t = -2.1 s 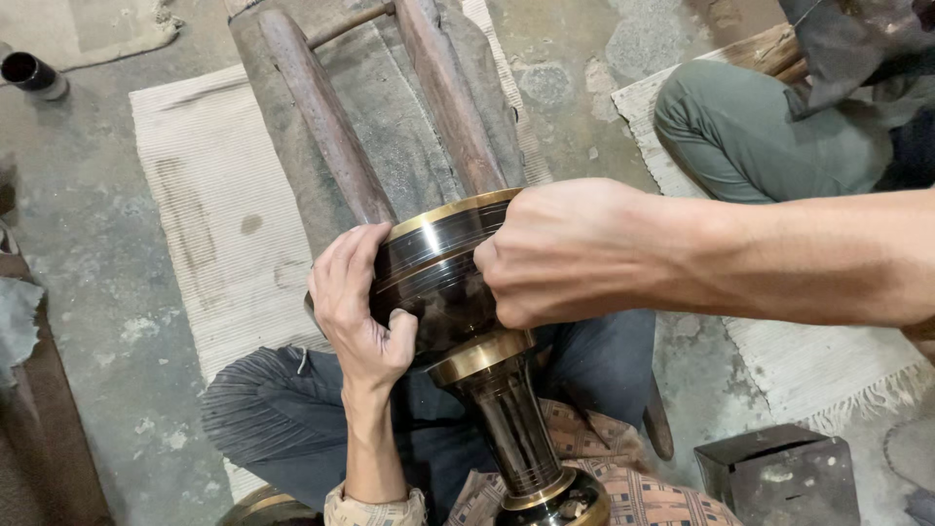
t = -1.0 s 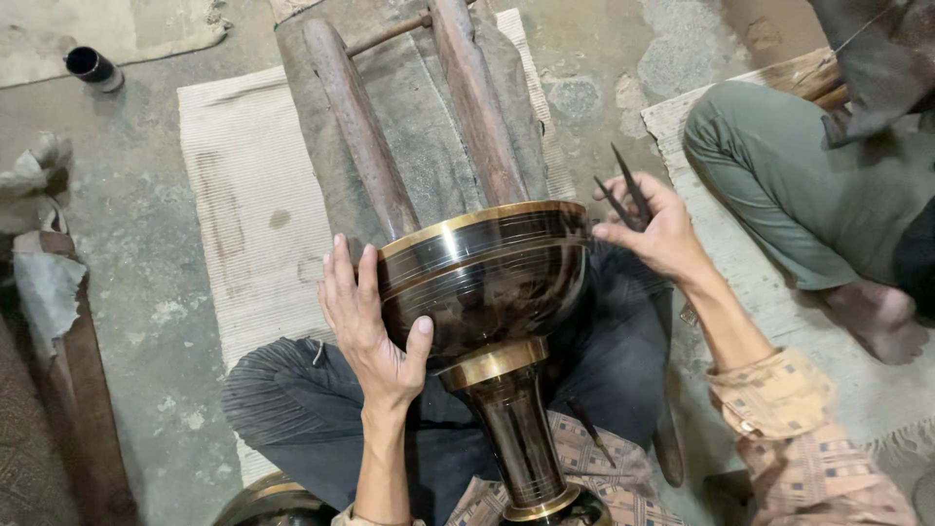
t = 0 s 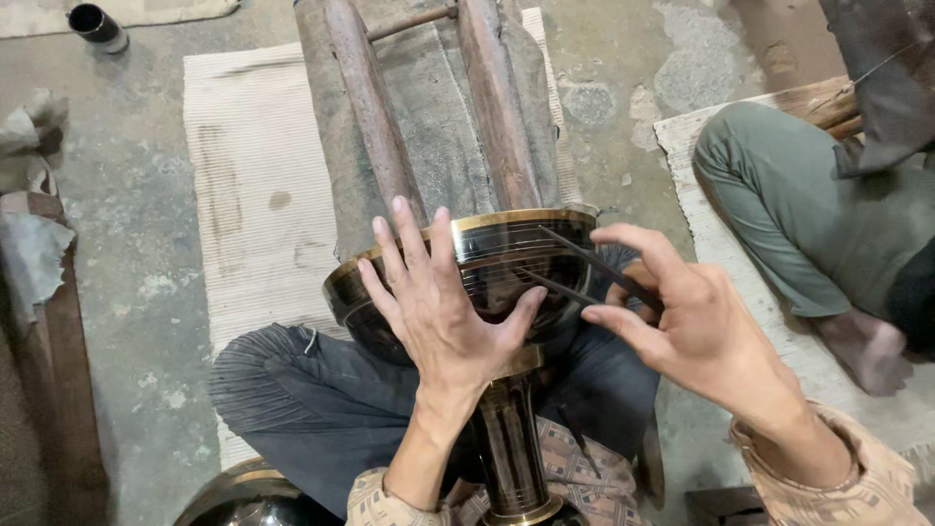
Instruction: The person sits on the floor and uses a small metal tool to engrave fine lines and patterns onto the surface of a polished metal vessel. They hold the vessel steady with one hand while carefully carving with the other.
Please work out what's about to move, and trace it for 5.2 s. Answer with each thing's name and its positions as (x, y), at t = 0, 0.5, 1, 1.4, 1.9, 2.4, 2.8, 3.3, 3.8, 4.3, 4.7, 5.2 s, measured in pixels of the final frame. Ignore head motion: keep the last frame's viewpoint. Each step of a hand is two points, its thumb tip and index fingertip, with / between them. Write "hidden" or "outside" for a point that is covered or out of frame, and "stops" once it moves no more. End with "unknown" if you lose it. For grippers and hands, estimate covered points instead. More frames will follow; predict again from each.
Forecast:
dark metal divider compass: (599, 278) (586, 282) (583, 284) (547, 286) (519, 288) (514, 290) (517, 291) (534, 306) (524, 319) (560, 276) (573, 274) (587, 271)
left hand: (537, 292)/(436, 213) (530, 288)/(419, 221) (533, 292)/(421, 224) (488, 328)/(451, 322) (526, 382)/(519, 379) (471, 309)/(460, 289) (472, 241)/(462, 196) (478, 237)/(465, 199) (476, 236)/(464, 205) (473, 233)/(459, 207) stops
right hand: (596, 312)/(603, 234) (593, 320)/(580, 259) (592, 320)/(575, 258) (589, 321)/(561, 268) (551, 334)/(519, 281) (547, 337)/(522, 285) (554, 347)/(515, 288) (585, 352)/(543, 306) (540, 351)/(545, 294) (594, 300)/(548, 262) (565, 276)/(575, 265) (588, 304)/(543, 245)

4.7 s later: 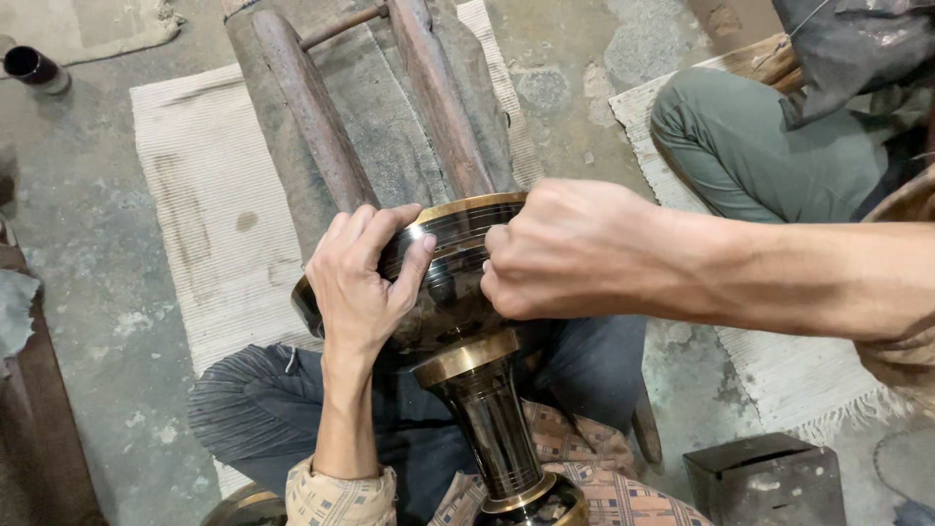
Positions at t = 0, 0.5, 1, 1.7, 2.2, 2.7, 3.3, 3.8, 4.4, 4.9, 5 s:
black and brass pedestal vessel: (453, 313) (454, 312) (462, 313) (449, 322) (450, 318) (447, 317) (448, 315) (448, 316) (443, 319) (440, 328) (439, 329)
dark metal divider compass: (539, 262) (554, 258) (589, 177) (548, 252) (540, 255) (530, 258) (523, 258) (511, 260) (459, 267) (467, 280) (469, 282)
left hand: (431, 238)/(413, 213) (431, 238)/(414, 218) (417, 252)/(402, 217) (430, 263)/(407, 206) (435, 251)/(431, 193) (433, 251)/(433, 192) (433, 250)/(436, 190) (432, 251)/(434, 191) (408, 252)/(427, 190) (414, 242)/(435, 193) (415, 242)/(436, 192)
right hand: (531, 266)/(539, 254) (559, 291)/(508, 238) (564, 202)/(576, 195) (535, 257)/(529, 221) (541, 285)/(522, 231) (539, 287)/(517, 233) (535, 284)/(510, 237) (527, 288)/(503, 237) (525, 287)/(478, 250) (491, 331)/(475, 295) (488, 332)/(462, 290)

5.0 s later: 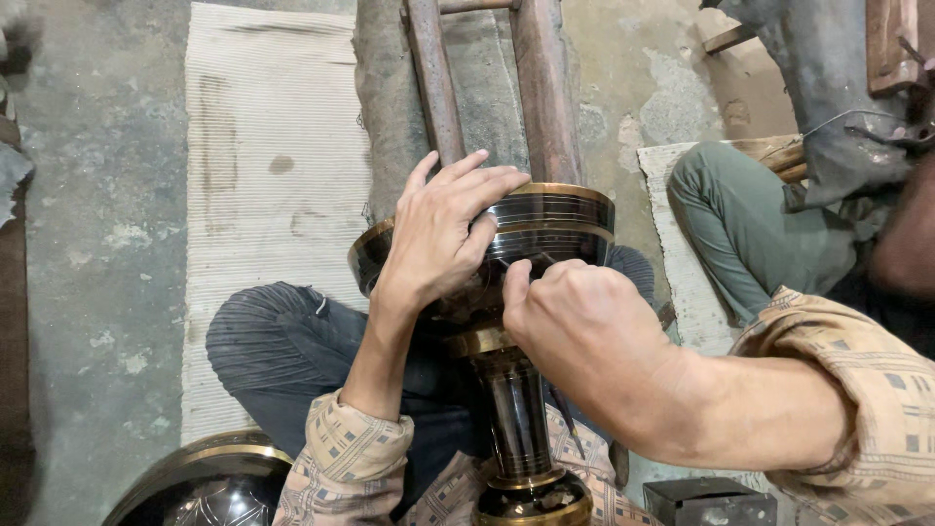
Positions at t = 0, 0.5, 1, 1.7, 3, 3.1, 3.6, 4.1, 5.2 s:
black and brass pedestal vessel: (486, 302) (494, 300) (496, 297) (499, 295) (501, 290) (501, 291) (508, 291) (500, 298) (511, 297)
dark metal divider compass: (541, 261) (545, 274) (538, 284) (547, 290) hidden hidden (594, 255) (612, 219) (614, 262)
left hand: (486, 216)/(519, 175) (487, 215)/(517, 175) (486, 217)/(515, 175) (479, 220)/(512, 179) (468, 223)/(503, 180) (468, 225)/(502, 179) (479, 223)/(501, 172) (464, 235)/(460, 178) (546, 278)/(497, 173)
right hand: (549, 310)/(530, 268) (578, 321)/(544, 277) (570, 334)/(534, 283) (560, 323)/(569, 265) (575, 246)/(580, 246) (573, 249)/(581, 249) (599, 289)/(573, 224) (578, 249)/(591, 225) (614, 294)/(612, 238)

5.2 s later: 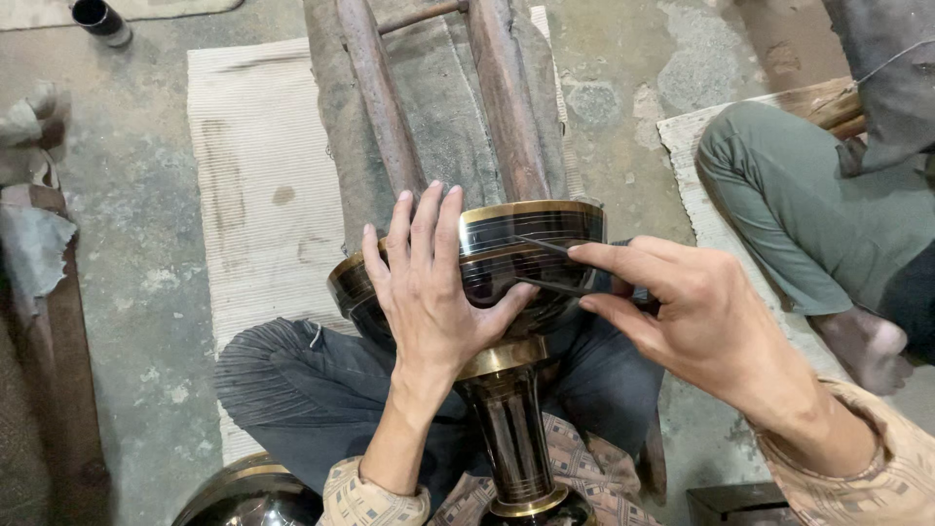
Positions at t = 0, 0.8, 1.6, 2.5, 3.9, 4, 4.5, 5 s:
black and brass pedestal vessel: (485, 316) (483, 316) (471, 317) (462, 325) (473, 313) stops
dark metal divider compass: (581, 273) (575, 274) hidden (510, 298) (524, 275) (537, 266) (593, 228) (635, 200)
left hand: (528, 289)/(451, 189) (528, 289)/(454, 194) (415, 256)/(425, 198) (418, 255)/(428, 207) (412, 255)/(423, 212) (410, 256)/(423, 213) (410, 257)/(421, 212) (416, 245)/(412, 206)
right hand: (587, 308)/(575, 248) (583, 309)/(567, 252) (546, 283)/(521, 263) (547, 342)/(524, 301) (596, 324)/(534, 271) (585, 297)/(536, 261) (553, 273)/(554, 265) (600, 229)/(616, 209)

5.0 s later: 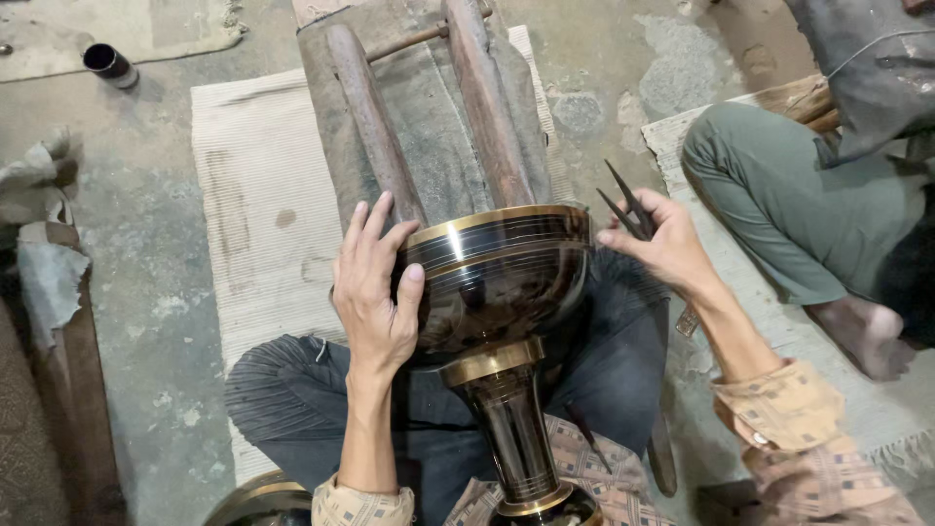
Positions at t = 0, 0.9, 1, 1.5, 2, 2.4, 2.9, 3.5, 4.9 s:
dark metal divider compass: (627, 207) (574, 279) (575, 274) (580, 277) (574, 277) (526, 273) (521, 283) (516, 295) (522, 306)
left hand: (419, 259)/(414, 223) (524, 310)/(440, 236) (533, 304)/(452, 223) (528, 287)/(442, 220) (529, 285)/(443, 221) (526, 301)/(437, 220) (479, 323)/(410, 232) (464, 322)/(408, 235) (463, 249)/(469, 201)
right hand: (595, 237)/(609, 216) (574, 299)/(563, 250) (588, 311)/(580, 248) (587, 308)/(575, 254) (584, 310)/(567, 253) (573, 279)/(538, 259) (526, 331)/(533, 308) (552, 339)/(517, 293) (535, 344)/(553, 285)

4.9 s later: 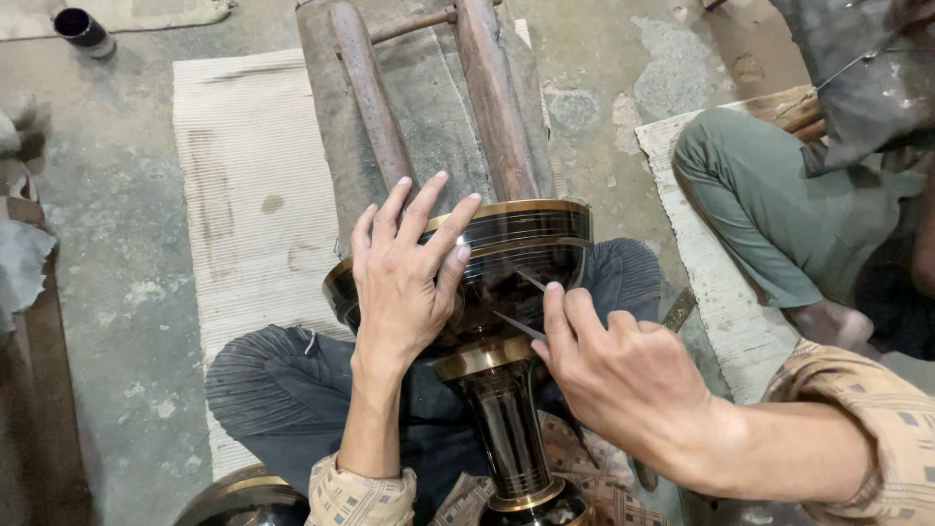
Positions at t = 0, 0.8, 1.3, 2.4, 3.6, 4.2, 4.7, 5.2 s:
dark metal divider compass: (526, 304) hidden hidden (616, 219) (588, 272) (586, 277) (579, 275) (540, 271)
left hand: (465, 244)/(473, 195) (460, 244)/(467, 197) (458, 240)/(465, 197) (466, 242)/(467, 200) (536, 290)/(475, 205) (530, 287)/(471, 212) (526, 284)/(471, 211) (491, 274)/(445, 205)
right hand: (539, 344)/(557, 283) (589, 277)/(552, 252) (568, 265)/(544, 250) (592, 238)/(593, 229) (594, 306)/(586, 247) (591, 310)/(578, 251) (586, 308)/(569, 253) (582, 292)/(539, 245)

